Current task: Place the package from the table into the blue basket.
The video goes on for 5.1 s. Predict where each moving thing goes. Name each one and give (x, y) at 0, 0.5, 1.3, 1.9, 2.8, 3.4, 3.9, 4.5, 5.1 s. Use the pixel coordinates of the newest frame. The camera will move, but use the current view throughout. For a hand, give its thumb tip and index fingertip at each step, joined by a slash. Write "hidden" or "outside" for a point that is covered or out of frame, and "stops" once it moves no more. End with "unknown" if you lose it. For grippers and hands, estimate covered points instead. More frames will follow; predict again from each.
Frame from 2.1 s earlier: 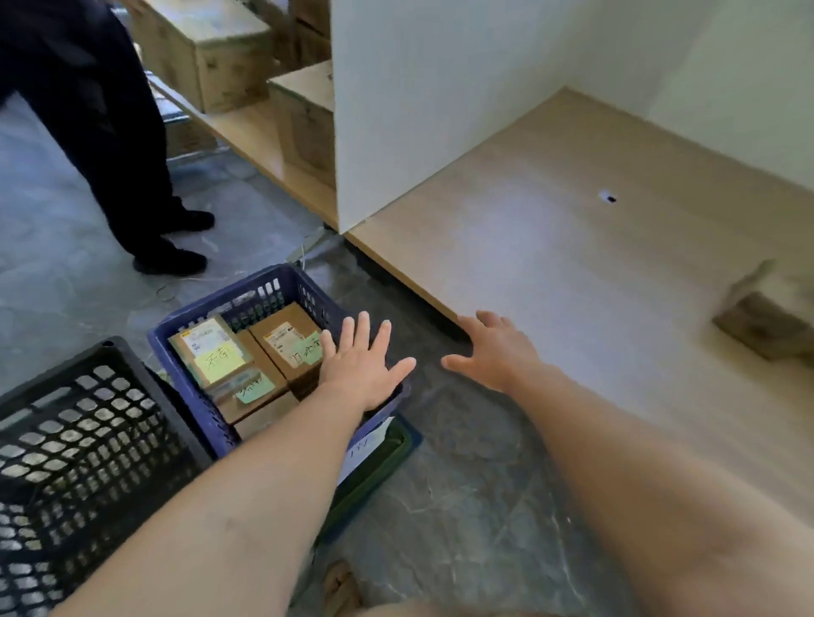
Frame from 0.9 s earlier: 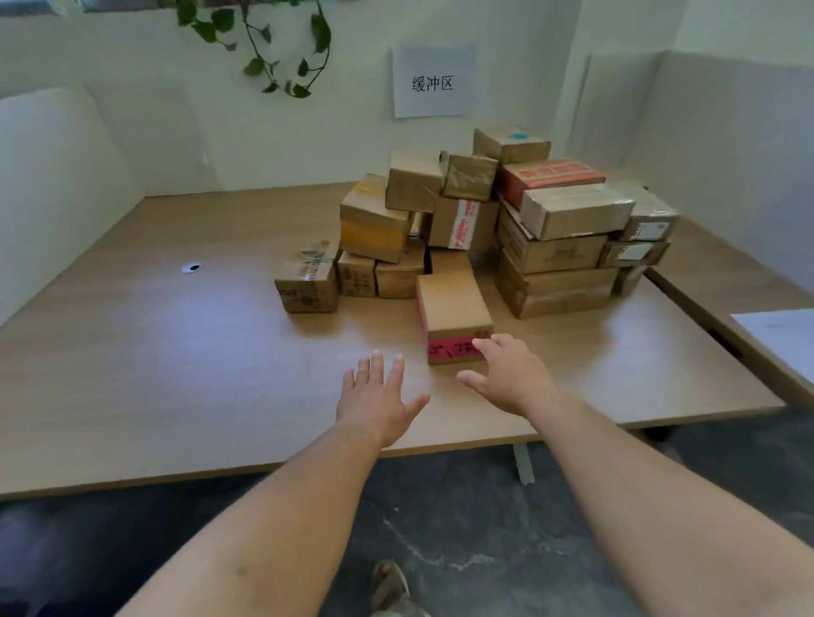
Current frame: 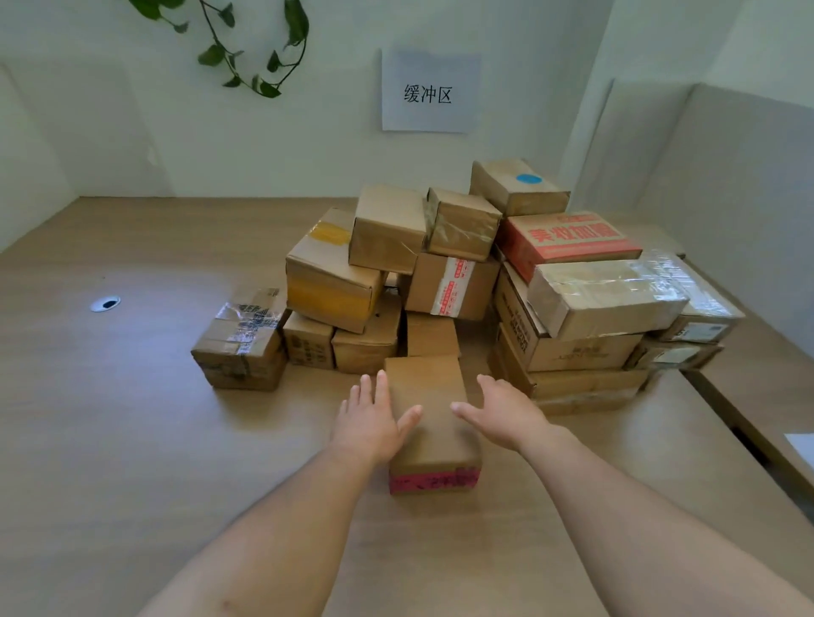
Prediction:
cardboard box with pink tape: (432, 424) (433, 424) (425, 474) (276, 561) outside outside outside outside outside
left hand: (419, 402)/(377, 366) (426, 418)/(371, 380) (386, 469)/(363, 465) (218, 606)/(190, 534) outside unknown
right hand: (452, 403)/(478, 373) (448, 417)/(463, 394) (462, 424)/(460, 437) (322, 511)/(303, 432) outside outside outside outside outside

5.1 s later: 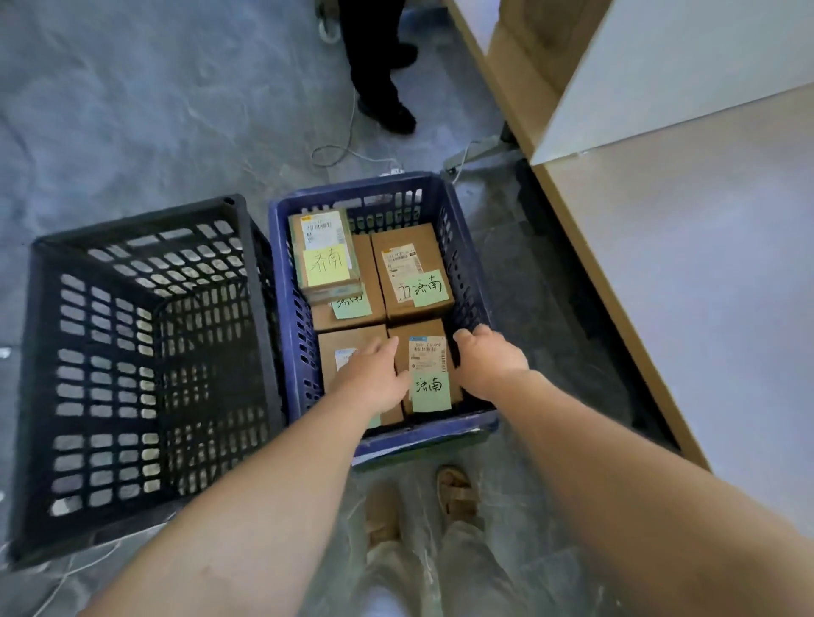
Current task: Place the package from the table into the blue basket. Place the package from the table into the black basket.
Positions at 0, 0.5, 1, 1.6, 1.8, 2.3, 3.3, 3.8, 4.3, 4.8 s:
left hand: (407, 366)/(394, 328) (522, 384)/(503, 309) outside unknown
right hand: (461, 366)/(460, 333) (552, 408)/(604, 331) outside unknown

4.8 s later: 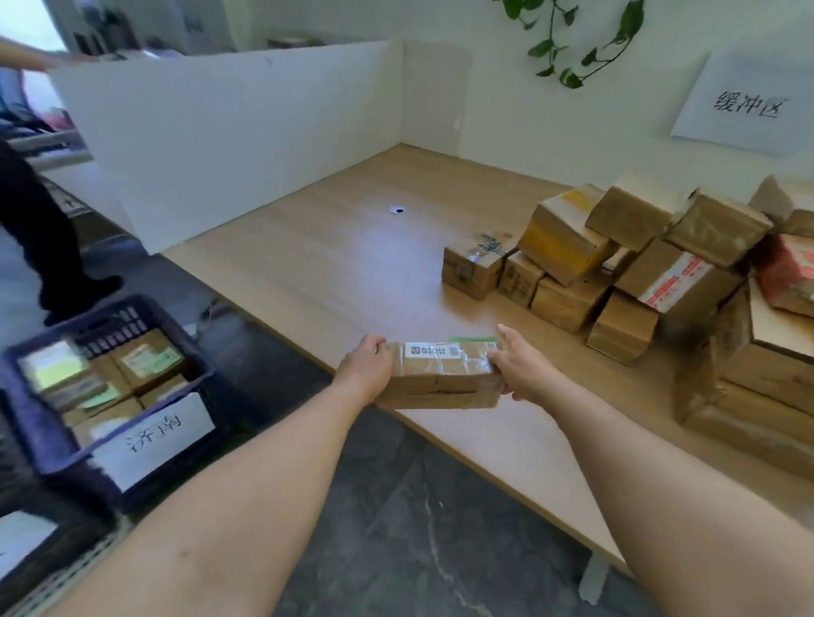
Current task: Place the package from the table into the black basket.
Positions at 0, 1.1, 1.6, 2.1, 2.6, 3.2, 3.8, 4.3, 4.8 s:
long pale box with clear tape: (440, 373) outside outside outside outside outside outside stops
left hand: (384, 345)/(385, 336) outside outside outside outside outside outside outside outside
right hand: (491, 347)/(498, 323) (39, 345)/(41, 336) outside outside outside outside outside outside outside

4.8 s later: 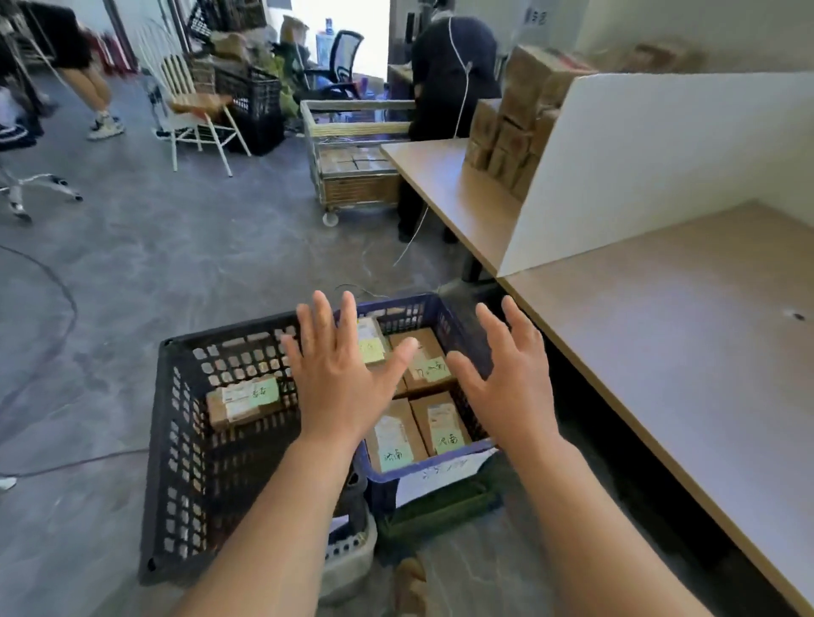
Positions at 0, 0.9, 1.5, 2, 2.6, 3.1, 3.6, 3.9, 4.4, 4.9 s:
left hand: (410, 339)/(340, 284) outside unknown
right hand: (450, 349)/(479, 298) outside unknown

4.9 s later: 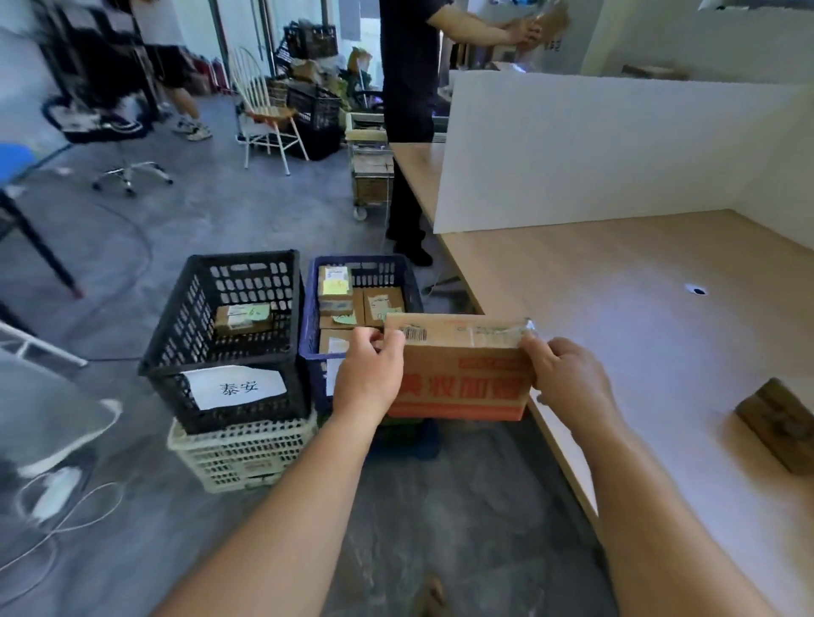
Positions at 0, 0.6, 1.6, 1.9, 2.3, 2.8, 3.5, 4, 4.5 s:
cardboard box with red print: (458, 366) (316, 274) (218, 249) (227, 286) (238, 328) (238, 337) (229, 337) stops
left hand: (393, 325)/(387, 331) (261, 250)/(260, 229) (185, 264)/(181, 239) (197, 302)/(194, 279) (211, 340)/(216, 328) (215, 354)/(215, 343) (223, 311)/(218, 297) (236, 276)/(228, 258) (253, 292)/(259, 266)
right hand: (526, 328)/(527, 367) (352, 253)/(354, 230) (242, 266)/(245, 239) (250, 298)/(251, 274) (259, 336)/(258, 320) (256, 341)/(258, 335) (258, 307)/(263, 306) (261, 273)/(277, 264) (265, 294)/(293, 276)

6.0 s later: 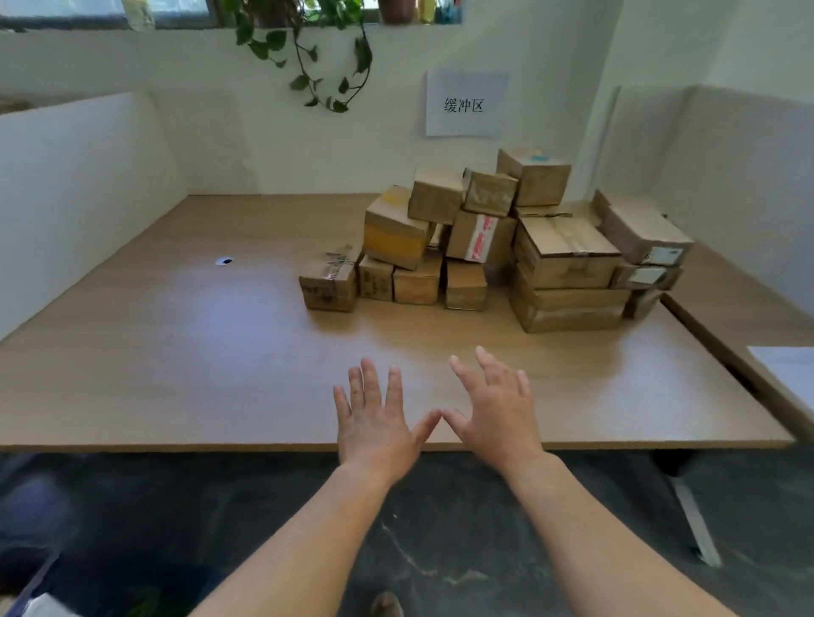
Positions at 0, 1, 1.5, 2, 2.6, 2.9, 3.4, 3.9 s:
wide brown box with tape stripe: (567, 251) (567, 251) (564, 259) (553, 269) (461, 296) (382, 337) (187, 453) outside
left hand: (437, 405)/(391, 357) (548, 258)/(522, 237) (549, 238)/(522, 235) (546, 263)/(524, 252) (451, 257)/(418, 271) (349, 271)/(324, 312) (94, 439)/(83, 470) outside
right hand: (440, 402)/(452, 347) (578, 259)/(608, 235) (603, 242)/(622, 228) (582, 259)/(590, 253) (488, 235)/(494, 244) (401, 263)/(410, 287) (214, 389)/(221, 394) outside

